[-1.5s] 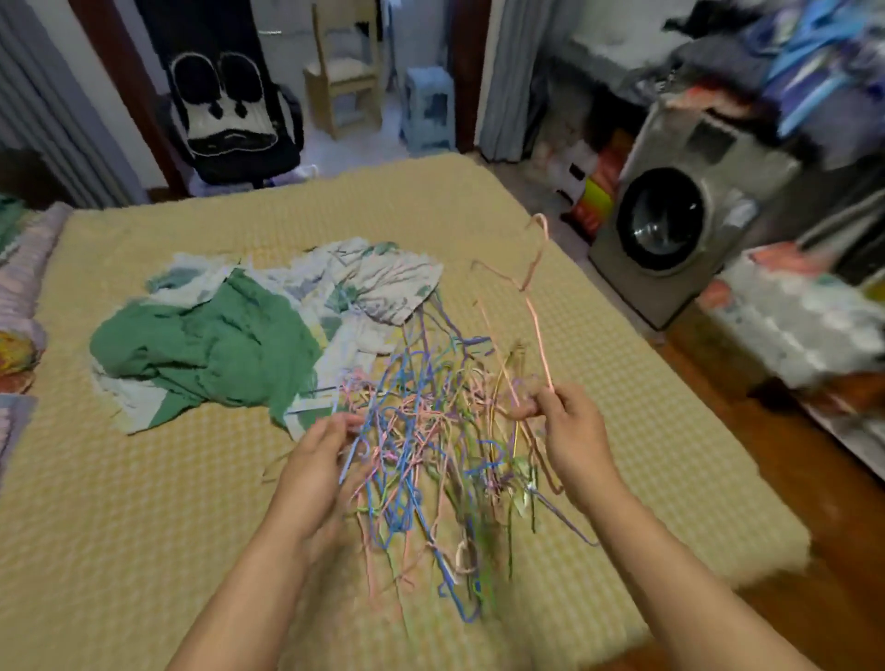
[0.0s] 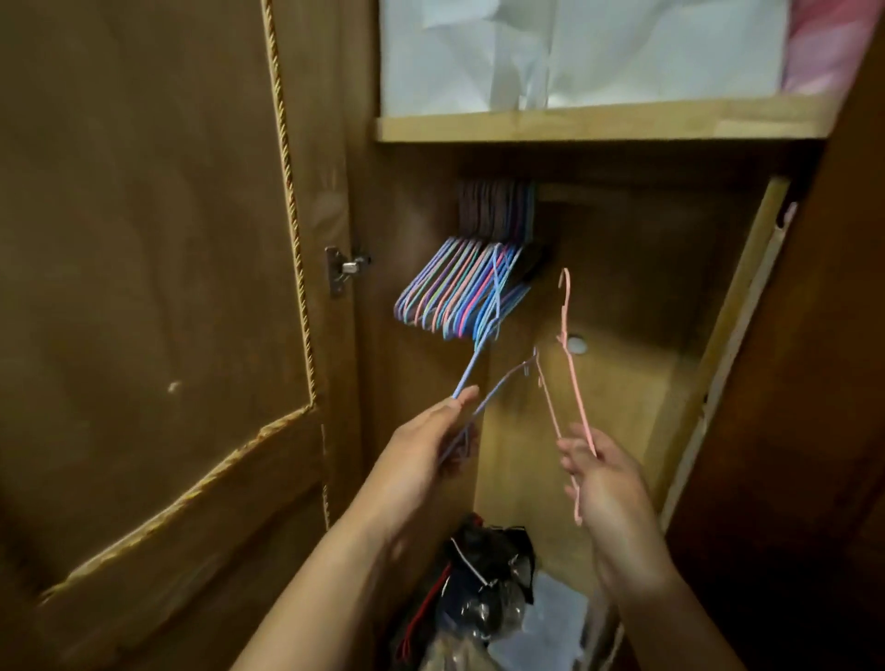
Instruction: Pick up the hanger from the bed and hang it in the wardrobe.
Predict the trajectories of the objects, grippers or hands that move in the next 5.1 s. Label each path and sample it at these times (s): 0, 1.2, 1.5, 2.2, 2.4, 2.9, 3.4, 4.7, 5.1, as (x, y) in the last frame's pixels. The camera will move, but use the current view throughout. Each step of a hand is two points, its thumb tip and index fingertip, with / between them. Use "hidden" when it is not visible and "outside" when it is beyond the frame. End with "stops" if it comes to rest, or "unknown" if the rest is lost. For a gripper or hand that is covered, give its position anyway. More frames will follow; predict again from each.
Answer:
light blue hanger: (487, 353) (511, 283) (499, 278) (499, 278) (499, 278) hidden hidden hidden hidden
salmon pink hanger: (564, 380) (575, 310) (575, 266) (505, 262) (513, 268) (479, 341) hidden hidden hidden
left hand: (455, 399)/(483, 393) (506, 318)/(502, 315) (468, 318)/(464, 297) (416, 305)/(416, 294) (406, 319)/(409, 305) (183, 566)/(207, 553) unknown
right hand: (573, 439)/(562, 420) (576, 350)/(567, 343) (568, 306)/(565, 294) (494, 281)/(498, 289) (503, 290)/(532, 289) (232, 483)/(209, 485) unknown

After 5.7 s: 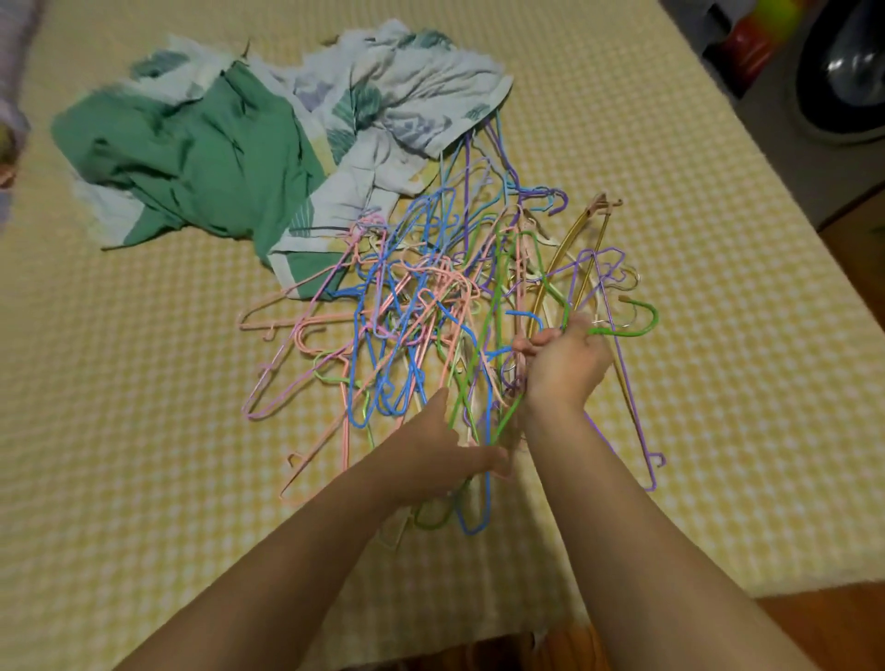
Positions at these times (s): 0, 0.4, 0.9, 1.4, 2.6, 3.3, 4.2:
green hanger: (509, 367) (331, 325) (302, 323) (266, 297) (282, 315) outside hidden
pale peach hanger: (523, 297) (523, 297) (523, 297) (545, 266) (755, 64) hidden hidden
left hand: (509, 450)/(463, 388) (339, 412)/(315, 391) (311, 416)/(294, 403) (282, 401)/(268, 396) (306, 483)/(299, 493) outside unknown
right hand: (582, 318)/(554, 326) (496, 326)/(492, 324) (537, 332)/(552, 343) (547, 322)/(567, 346) (847, 274)/(868, 311) unknown

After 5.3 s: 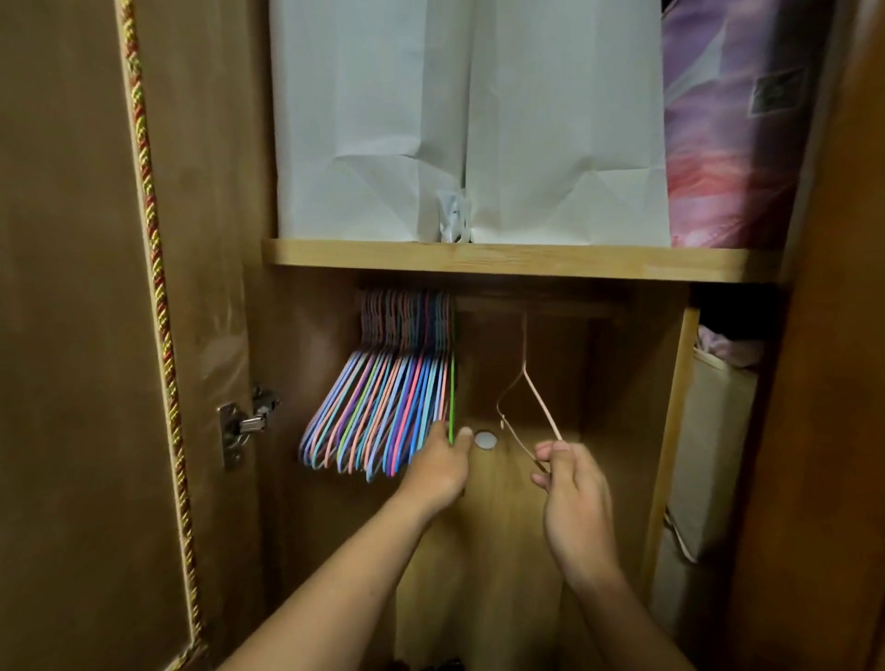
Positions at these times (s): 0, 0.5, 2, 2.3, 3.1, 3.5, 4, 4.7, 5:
green hanger: (452, 394) (439, 414) stops
pale peach hanger: (528, 401) (471, 382) hidden hidden hidden hidden hidden hidden hidden
left hand: (470, 424)/(456, 425) (403, 447)/(401, 437) unknown
right hand: (563, 446)/(534, 453) (485, 412)/(472, 419) unknown

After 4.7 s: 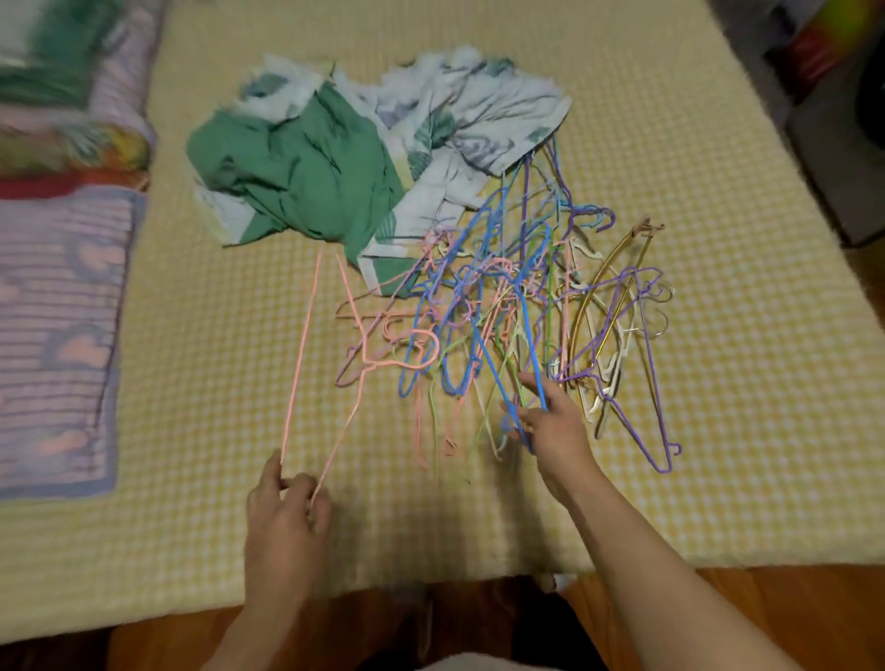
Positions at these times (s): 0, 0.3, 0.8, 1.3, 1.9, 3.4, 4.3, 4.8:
salmon pink hanger: (335, 367) (286, 395) (306, 365) (354, 358) (719, 505) hidden hidden hidden
blue hanger: (509, 325) (527, 347) (571, 348) (618, 362) outside hidden hidden hidden
left hand: (324, 501)/(322, 502) (279, 473)/(285, 493) (281, 440)/(294, 459) (329, 436)/(340, 446) (629, 563)/(679, 547) unknown
right hand: (519, 411)/(515, 382) (527, 461)/(522, 420) (596, 454)/(576, 425) (619, 447)/(615, 426) outside unknown

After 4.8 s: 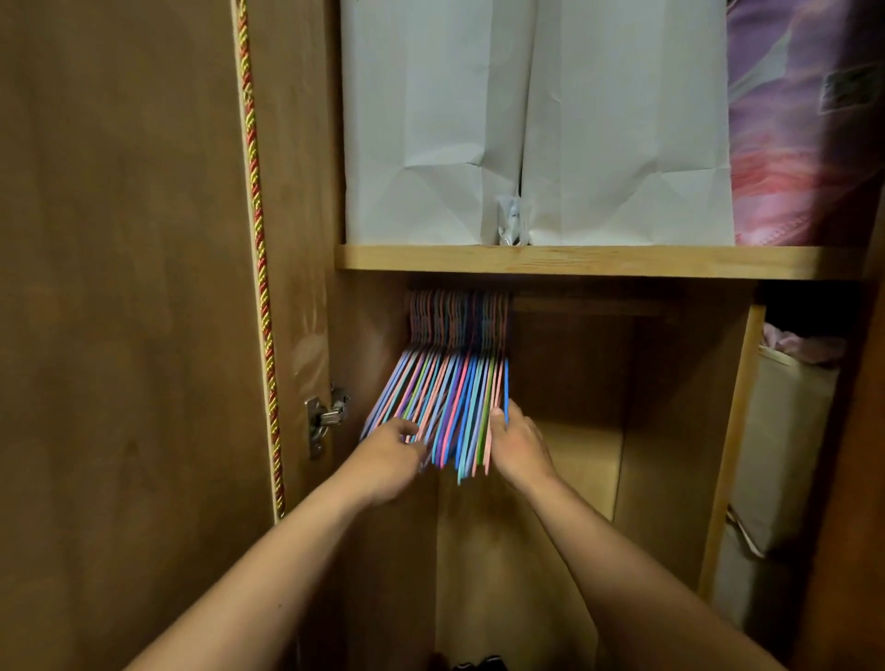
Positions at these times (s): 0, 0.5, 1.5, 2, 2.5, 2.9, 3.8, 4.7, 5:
blue hanger: (506, 387) (528, 390) stops
left hand: (424, 439)/(423, 429) (404, 476)/(405, 462) unknown
right hand: (498, 405)/(497, 400) (483, 436)/(493, 392) unknown

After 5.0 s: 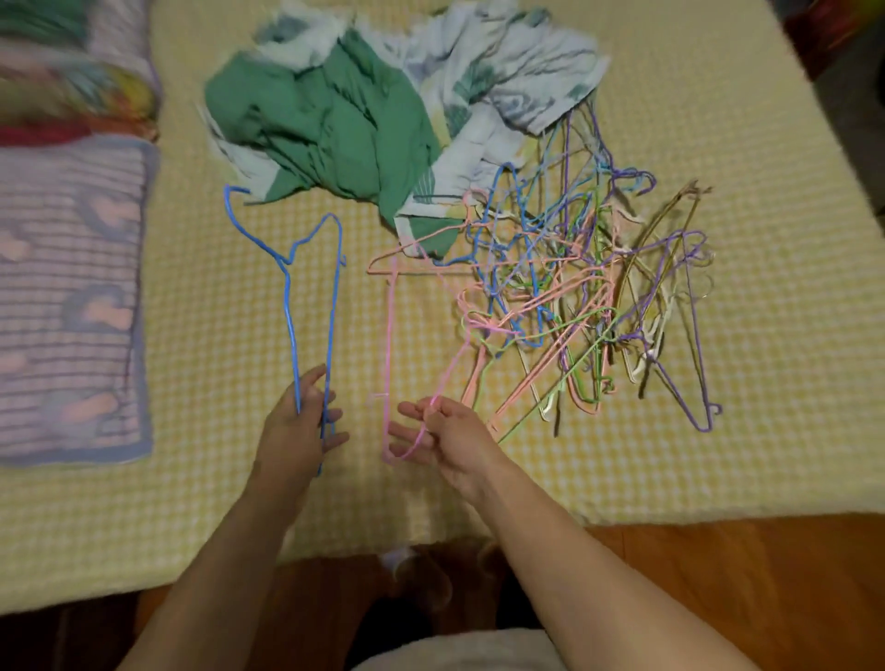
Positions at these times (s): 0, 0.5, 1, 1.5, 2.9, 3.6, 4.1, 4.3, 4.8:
blue hanger: (312, 311) (436, 293) outside hidden hidden hidden hidden hidden hidden
bright pink hanger: (426, 346) (707, 379) outside hidden hidden hidden hidden hidden hidden
left hand: (315, 381)/(328, 366) (397, 418)/(440, 365) outside unknown
right hand: (424, 413)/(416, 411) (690, 467)/(669, 462) outside unknown

